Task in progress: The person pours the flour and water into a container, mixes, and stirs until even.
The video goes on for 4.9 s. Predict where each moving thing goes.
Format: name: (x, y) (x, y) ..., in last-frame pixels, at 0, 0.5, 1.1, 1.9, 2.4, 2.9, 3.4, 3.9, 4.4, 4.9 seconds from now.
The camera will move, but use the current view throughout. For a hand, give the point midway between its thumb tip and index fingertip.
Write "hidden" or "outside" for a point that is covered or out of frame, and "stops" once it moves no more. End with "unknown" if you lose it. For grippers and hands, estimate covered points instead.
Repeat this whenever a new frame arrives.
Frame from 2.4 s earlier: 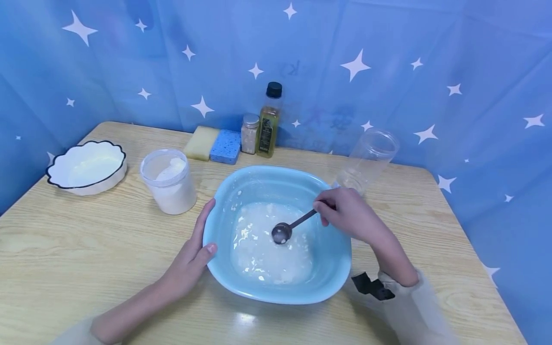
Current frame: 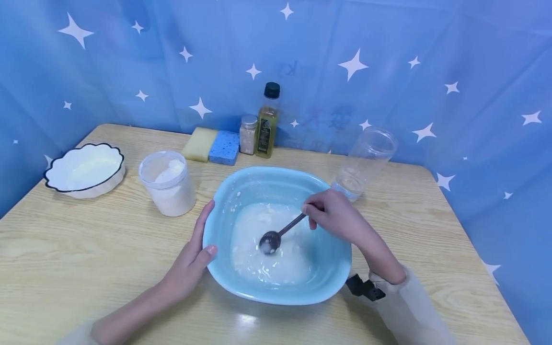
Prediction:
dark metal spoon: (290, 226) (303, 239) (298, 210) (280, 233) (309, 200) (313, 206) (286, 212) (282, 246) (273, 216) (272, 221)
right hand: (311, 213) (322, 222) (316, 200) (297, 218) (328, 190) (329, 194) (305, 205) (301, 232) (295, 210) (292, 215)

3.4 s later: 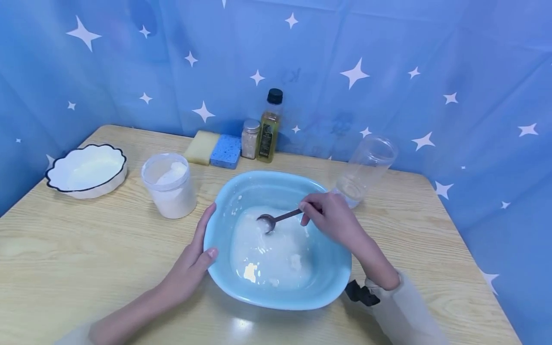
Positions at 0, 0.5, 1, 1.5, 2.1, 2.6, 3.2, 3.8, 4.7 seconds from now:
dark metal spoon: (287, 216) (283, 250) (275, 220) (273, 225) (320, 221) (310, 232) (311, 216) (312, 236) (301, 230)
right hand: (307, 210) (303, 236) (297, 214) (294, 219) (342, 212) (330, 220) (327, 204) (328, 222) (321, 217)

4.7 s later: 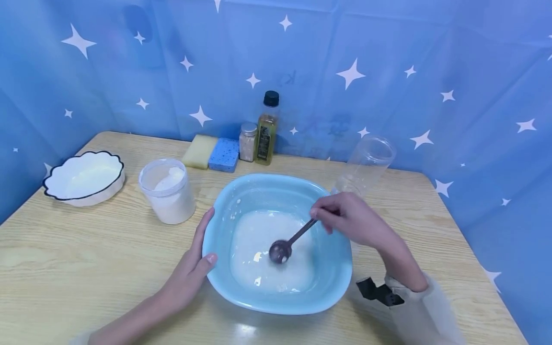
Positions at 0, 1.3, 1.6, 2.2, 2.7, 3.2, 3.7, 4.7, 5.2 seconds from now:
dark metal spoon: (300, 233) (306, 226) (293, 246) (308, 218) (283, 248) (294, 227) (311, 220) (300, 218) (286, 216)
right hand: (319, 219) (324, 217) (309, 229) (328, 212) (302, 233) (312, 219) (327, 211) (321, 210) (307, 208)

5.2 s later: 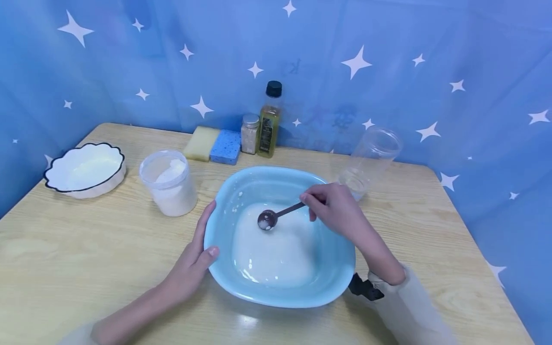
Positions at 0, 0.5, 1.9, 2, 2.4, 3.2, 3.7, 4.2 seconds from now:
dark metal spoon: (289, 210) (310, 220) (291, 223) (297, 220) (322, 212) (292, 214) (311, 235) (315, 211)
right hand: (310, 202) (331, 211) (311, 214) (318, 210) (344, 205) (312, 205) (328, 221) (333, 204)

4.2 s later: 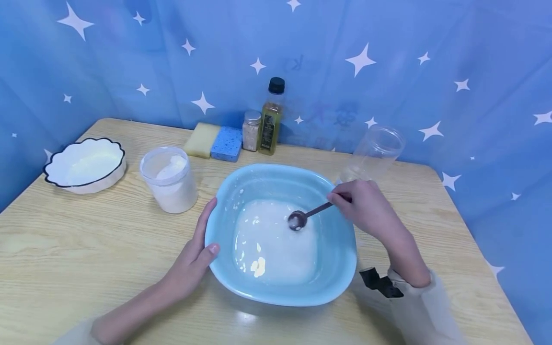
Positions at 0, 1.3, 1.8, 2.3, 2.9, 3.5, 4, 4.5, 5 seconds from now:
dark metal spoon: (317, 210) (294, 243) (319, 236) (284, 240) (315, 212) (295, 249) (294, 215) (328, 233) (295, 234)
right hand: (335, 204) (312, 229) (333, 223) (303, 227) (333, 206) (310, 233) (314, 206) (345, 221) (314, 221)

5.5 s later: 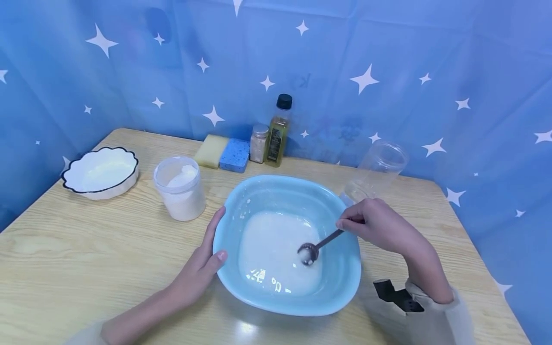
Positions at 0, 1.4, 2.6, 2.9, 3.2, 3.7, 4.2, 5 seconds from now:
dark metal spoon: (327, 240) (334, 247) (297, 215) (316, 212) (333, 221) (326, 248) (334, 231) (331, 246)
right hand: (345, 230) (347, 235) (316, 212) (331, 209) (348, 218) (339, 238) (348, 225) (341, 233)

